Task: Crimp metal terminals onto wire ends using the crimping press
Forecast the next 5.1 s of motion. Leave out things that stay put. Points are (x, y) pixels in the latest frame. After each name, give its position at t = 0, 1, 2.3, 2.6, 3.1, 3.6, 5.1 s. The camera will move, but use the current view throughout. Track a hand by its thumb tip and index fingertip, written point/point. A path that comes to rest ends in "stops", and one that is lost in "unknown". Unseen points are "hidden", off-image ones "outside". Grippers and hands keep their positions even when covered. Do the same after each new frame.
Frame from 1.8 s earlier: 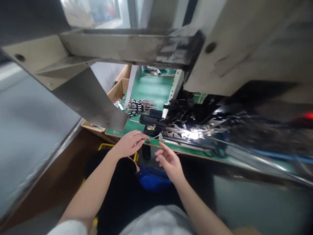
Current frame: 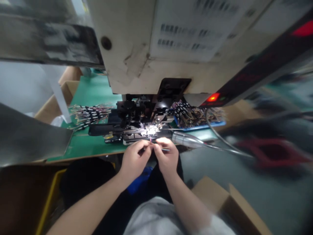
black-sleeved multi-wire cable: (151, 144) (152, 137) stops
left hand: (151, 147)/(153, 148) (149, 141)/(152, 139) stops
right hand: (154, 145)/(154, 141) (154, 137)/(152, 133) (154, 137)/(154, 135) (154, 137)/(152, 132) (154, 136)/(153, 133) (154, 136)/(154, 137) (153, 137)/(152, 133)

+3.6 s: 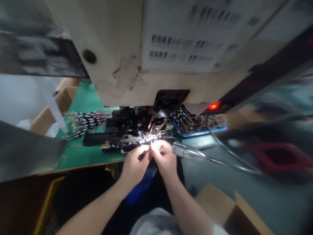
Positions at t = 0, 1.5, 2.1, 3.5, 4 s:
right hand: (152, 146)/(153, 146) (151, 146)/(150, 141) stops

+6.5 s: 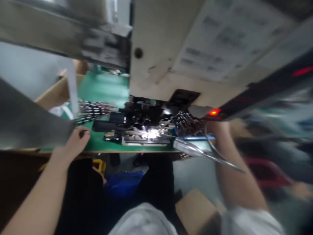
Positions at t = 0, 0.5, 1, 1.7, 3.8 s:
black-sleeved multi-wire cable: hidden hidden hidden (123, 157) (152, 145)
left hand: (91, 130)/(91, 132) (100, 121)/(102, 118) unknown

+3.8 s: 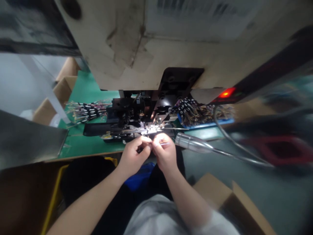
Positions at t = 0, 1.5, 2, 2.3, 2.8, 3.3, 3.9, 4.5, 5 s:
black-sleeved multi-wire cable: (152, 143) (152, 139) (153, 136) (153, 137) (154, 138) (154, 137) stops
left hand: (150, 145)/(152, 145) (149, 143)/(152, 141) (150, 140)/(154, 137) (150, 141)/(153, 138) stops

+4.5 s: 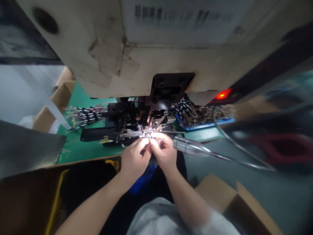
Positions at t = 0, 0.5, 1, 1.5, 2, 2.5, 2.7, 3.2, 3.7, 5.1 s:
black-sleeved multi-wire cable: (149, 140) (149, 141) (149, 140) (153, 140) (153, 140) (151, 141) (151, 141) (152, 140) (151, 140) (156, 146)
right hand: (151, 139)/(153, 135) (151, 140)/(151, 134) (151, 140)/(151, 134) (154, 139)/(152, 135) (154, 139)/(151, 134) (152, 140)/(152, 134) (153, 139)/(152, 134) (152, 140)/(151, 134) (152, 140)/(150, 135) (151, 152)/(151, 146)

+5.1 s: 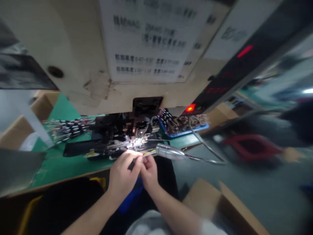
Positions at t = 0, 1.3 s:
left hand: (138, 158)/(141, 156) (104, 200)/(107, 194)
right hand: (139, 161)/(139, 155) (184, 109)/(183, 102)

